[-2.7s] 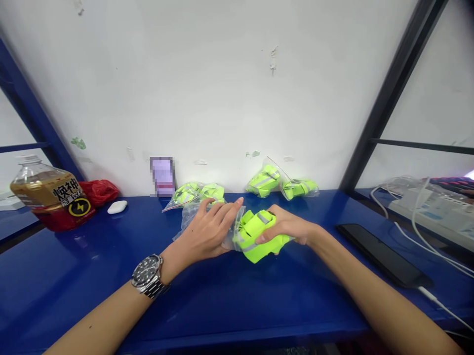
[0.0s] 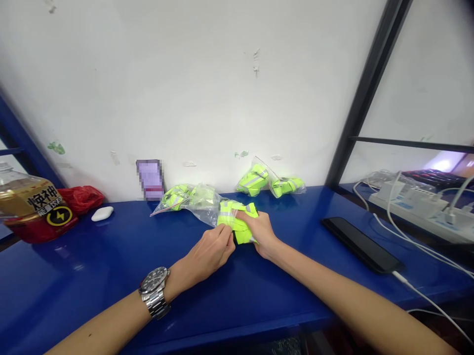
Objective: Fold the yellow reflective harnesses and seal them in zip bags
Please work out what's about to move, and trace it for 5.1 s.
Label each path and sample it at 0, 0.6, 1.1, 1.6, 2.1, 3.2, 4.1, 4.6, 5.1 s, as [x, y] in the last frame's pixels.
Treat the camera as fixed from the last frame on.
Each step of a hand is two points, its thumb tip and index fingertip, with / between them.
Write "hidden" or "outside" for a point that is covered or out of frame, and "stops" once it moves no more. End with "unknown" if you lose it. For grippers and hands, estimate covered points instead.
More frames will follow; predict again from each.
yellow reflective harness: [238, 221] [233, 231] [235, 237] [233, 213] [230, 223] [222, 221] [233, 240] [232, 229] [239, 212]
clear zip bag: [210, 208] [186, 219] [190, 221] [206, 207] [207, 219] [200, 215] [191, 224] [193, 217] [212, 197]
left hand: [231, 238]/[230, 245] [219, 242]/[223, 210] [224, 245]/[229, 216] [229, 246]/[231, 209] [221, 230]/[217, 240] [226, 235]/[229, 230] [217, 247]/[229, 219] [221, 240]/[235, 211] [223, 226]/[223, 226]
right hand: [233, 213]/[236, 212] [229, 232]/[233, 221] [224, 235]/[229, 230] [230, 226]/[230, 213] [235, 231]/[224, 220] [231, 232]/[228, 225] [225, 241]/[224, 233] [230, 227]/[229, 224] [245, 208]/[238, 209]

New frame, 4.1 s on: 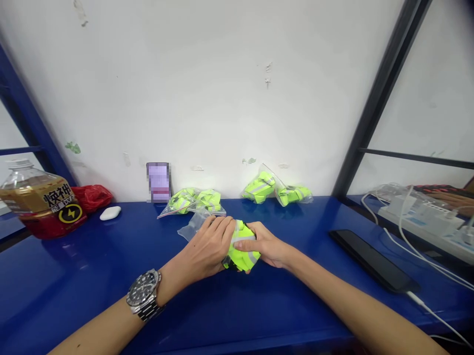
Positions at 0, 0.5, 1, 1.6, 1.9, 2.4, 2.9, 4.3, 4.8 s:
yellow reflective harness: [241, 247] [241, 235] [248, 218] [245, 218] [245, 214] [236, 238] [236, 249] [235, 246] [229, 249]
clear zip bag: [200, 228] [203, 221] [222, 202] [220, 204] [216, 206] [219, 233] [208, 238] [218, 237] [224, 242]
left hand: [224, 252]/[238, 225] [229, 246]/[245, 218] [233, 232]/[232, 232] [231, 232]/[229, 241] [243, 242]/[244, 253] [232, 263]/[232, 210] [222, 258]/[237, 225] [224, 259]/[234, 218] [236, 264]/[243, 231]
right hand: [235, 247]/[233, 239] [240, 234]/[238, 230] [255, 214]/[247, 215] [251, 212]/[250, 214] [251, 209]/[250, 214] [239, 234]/[234, 230] [234, 254]/[235, 246] [233, 252]/[234, 250] [232, 254]/[234, 256]

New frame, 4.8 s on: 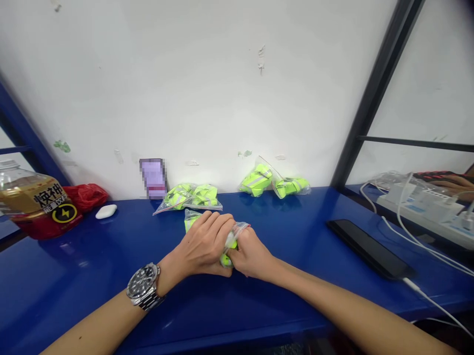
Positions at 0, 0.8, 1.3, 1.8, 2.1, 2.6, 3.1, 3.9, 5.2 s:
yellow reflective harness: [224, 244] [217, 236] [207, 232] [221, 221] [233, 225] [230, 225] [229, 229] stops
clear zip bag: [218, 237] [217, 231] [216, 232] [221, 217] [233, 220] [230, 220] [230, 223] stops
left hand: [231, 257]/[237, 225] [224, 244]/[229, 220] [236, 246]/[237, 225] [229, 233]/[221, 201] [213, 211]/[216, 209] [213, 205]/[212, 203] [212, 203]/[211, 204] [215, 200]/[214, 203] [210, 197]/[205, 197]
right hand: [227, 248]/[229, 250] [232, 243]/[239, 255] [228, 243]/[234, 251] [242, 224]/[240, 223] [253, 205]/[251, 204] [253, 208]/[248, 204] [259, 200]/[251, 194] [256, 205]/[258, 204] [259, 195]/[258, 184]

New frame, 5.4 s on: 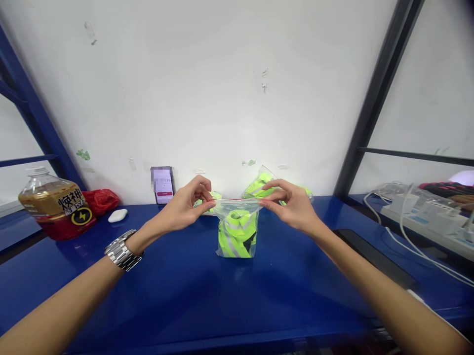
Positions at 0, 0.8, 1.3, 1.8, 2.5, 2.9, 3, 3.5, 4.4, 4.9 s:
yellow reflective harness: [238, 233] [239, 233] [239, 235] [238, 236] [237, 237] [237, 236] [237, 236] [235, 237] [233, 238] [229, 238]
clear zip bag: [238, 228] [239, 229] [239, 231] [238, 232] [237, 234] [237, 233] [237, 233] [235, 234] [233, 234] [229, 235]
left hand: [216, 204]/[210, 195] [217, 210]/[218, 202] [223, 208]/[222, 211] [221, 209]/[218, 212] [235, 210]/[233, 213] [232, 209]/[229, 213] [232, 209]/[229, 214] [237, 211]/[235, 215] [238, 210]/[237, 210] [235, 210]/[237, 216]
right hand: [260, 203]/[263, 192] [259, 207]/[261, 199] [255, 207]/[253, 210] [255, 208]/[255, 213] [252, 209]/[252, 215] [250, 208]/[252, 215] [252, 208]/[252, 216] [249, 209]/[250, 214] [257, 209]/[257, 211] [250, 211]/[249, 215]

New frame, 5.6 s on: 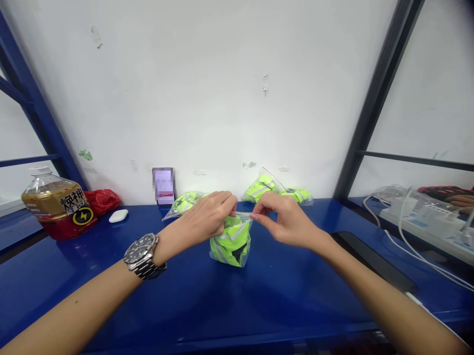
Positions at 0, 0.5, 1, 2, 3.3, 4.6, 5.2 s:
yellow reflective harness: [231, 243] [235, 243] [235, 242] [231, 202] stops
clear zip bag: [231, 240] [235, 239] [235, 238] [231, 204] stops
yellow reflective harness: [261, 187] [261, 187] [261, 187] [261, 187] [239, 231] [233, 235] [228, 244]
clear zip bag: [262, 184] [262, 184] [262, 184] [262, 184] [236, 231] [233, 236] [227, 246]
left hand: [221, 210]/[230, 216] [218, 209]/[217, 214] [211, 208]/[212, 215] [223, 228]/[223, 228] [228, 223]/[222, 240] [208, 236]/[204, 242] [221, 249]/[212, 241]
right hand: [257, 215]/[259, 219] [263, 214]/[264, 219] [264, 214]/[264, 219] [234, 224]/[230, 207] [237, 235]/[239, 226] [252, 240]/[251, 212] [245, 253]/[239, 218]

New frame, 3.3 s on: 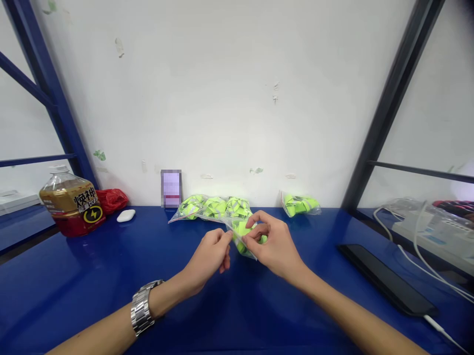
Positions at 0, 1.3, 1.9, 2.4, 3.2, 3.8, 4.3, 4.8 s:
yellow reflective harness: [249, 238] [240, 241] [235, 251] [236, 244] [190, 243] [200, 249] [226, 252] [213, 240]
clear zip bag: [246, 238] [240, 242] [234, 253] [257, 239] [269, 215] [275, 216] [286, 220] [286, 220]
left hand: [236, 229]/[230, 246] [215, 241]/[211, 246] [227, 256]/[219, 247] [199, 252]/[198, 258] [168, 254]/[168, 232] [201, 229]/[204, 224] [219, 196]/[217, 203] [205, 192]/[204, 200]
right hand: [245, 242]/[247, 232] [259, 247]/[258, 219] [251, 261]/[246, 224] [291, 229]/[284, 232] [279, 208]/[278, 194] [289, 229]/[271, 213] [224, 231]/[256, 184] [257, 204]/[263, 211]

